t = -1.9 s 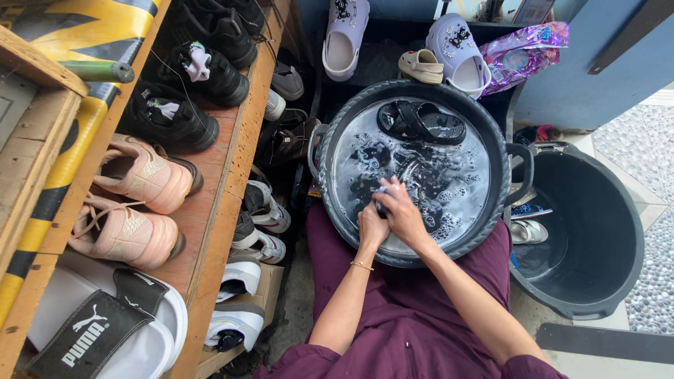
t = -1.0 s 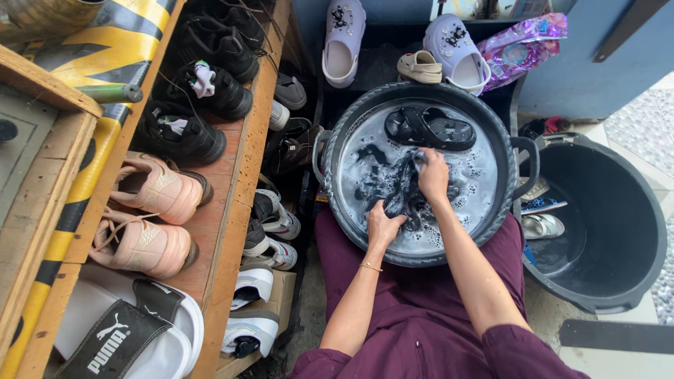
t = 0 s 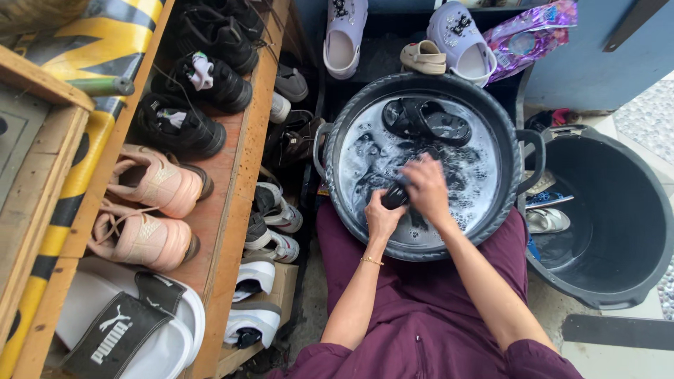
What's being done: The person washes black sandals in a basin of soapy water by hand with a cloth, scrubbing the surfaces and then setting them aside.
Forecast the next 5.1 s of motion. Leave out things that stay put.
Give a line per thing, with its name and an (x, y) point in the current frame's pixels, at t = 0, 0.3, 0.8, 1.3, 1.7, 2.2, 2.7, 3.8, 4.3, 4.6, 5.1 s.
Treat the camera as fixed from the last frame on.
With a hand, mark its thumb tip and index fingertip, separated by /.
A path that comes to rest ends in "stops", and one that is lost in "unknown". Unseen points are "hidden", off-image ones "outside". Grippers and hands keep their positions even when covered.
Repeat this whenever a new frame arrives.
black sandal: (405, 185) (405, 187) (399, 186) (403, 183) (397, 192) (409, 174) (398, 185) (390, 176) (392, 172) (395, 182) (411, 186)
small grey scrubbing cloth: hidden hidden (397, 177) (423, 156) (424, 153) (425, 151) (426, 148) (396, 194) (385, 195) (412, 192) (440, 174)
left hand: (406, 205)/(388, 192) (399, 200)/(388, 192) (402, 207)/(386, 195) (398, 209)/(384, 195) (401, 214)/(382, 200) (396, 200)/(383, 198) (379, 196)/(382, 195) (373, 187)/(389, 189) (374, 188)/(389, 187) (377, 190)/(392, 194) (386, 192)/(393, 202)
right hand: (408, 183)/(405, 173) (392, 193)/(387, 181) (400, 181)/(395, 170) (426, 155)/(425, 147) (398, 186)/(395, 177) (382, 201)/(372, 195) (431, 155)/(426, 142) (389, 209)/(389, 189) (391, 209)/(383, 185) (406, 198)/(412, 186) (445, 161)/(438, 161)

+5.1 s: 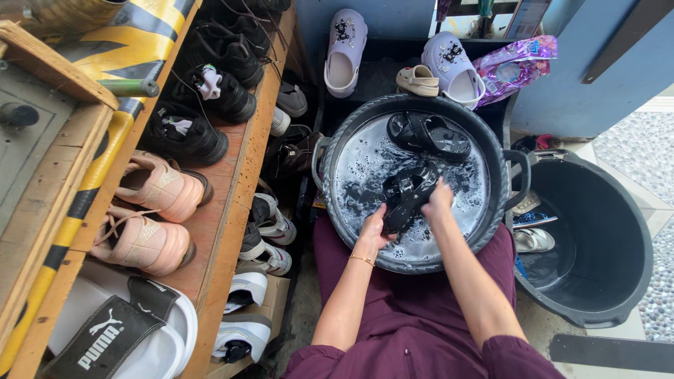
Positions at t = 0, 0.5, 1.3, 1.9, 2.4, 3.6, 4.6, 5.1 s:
black sandal: (409, 197) (392, 193) (398, 178) (402, 178) (402, 192) (392, 178) (389, 182) (403, 179)
small grey scrubbing cloth: (437, 186) (424, 201) (413, 194) (406, 189) hidden (394, 201) (416, 201) (428, 202)
left hand: (384, 201)/(391, 212) (384, 204)/(382, 205) (396, 212)/(390, 203) (397, 214)/(388, 201) (400, 213)/(392, 203) (373, 188)/(390, 193) (376, 193)/(389, 200) (404, 206)/(391, 189)
right hand: (442, 174)/(435, 174) (422, 196)/(435, 192) (400, 194)/(396, 181) (401, 206)/(399, 192) (400, 181)/(400, 176) (397, 215)/(396, 195) (403, 186)/(400, 174) (425, 201)/(428, 190)

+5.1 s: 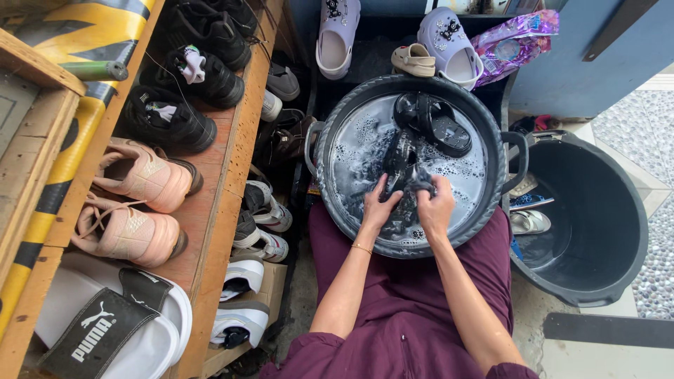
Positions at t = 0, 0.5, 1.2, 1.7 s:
black sandal: (398, 166) (407, 179) (404, 191) (379, 167)
small grey scrubbing cloth: (423, 189) (420, 150) (423, 164) (407, 180)
left hand: (400, 195)/(386, 177) (406, 203)/(397, 182) (393, 186)/(396, 194) (384, 191)/(368, 184)
right hand: (420, 189)/(423, 177) (425, 156)/(428, 133) (424, 170)/(429, 159) (400, 181)/(410, 173)

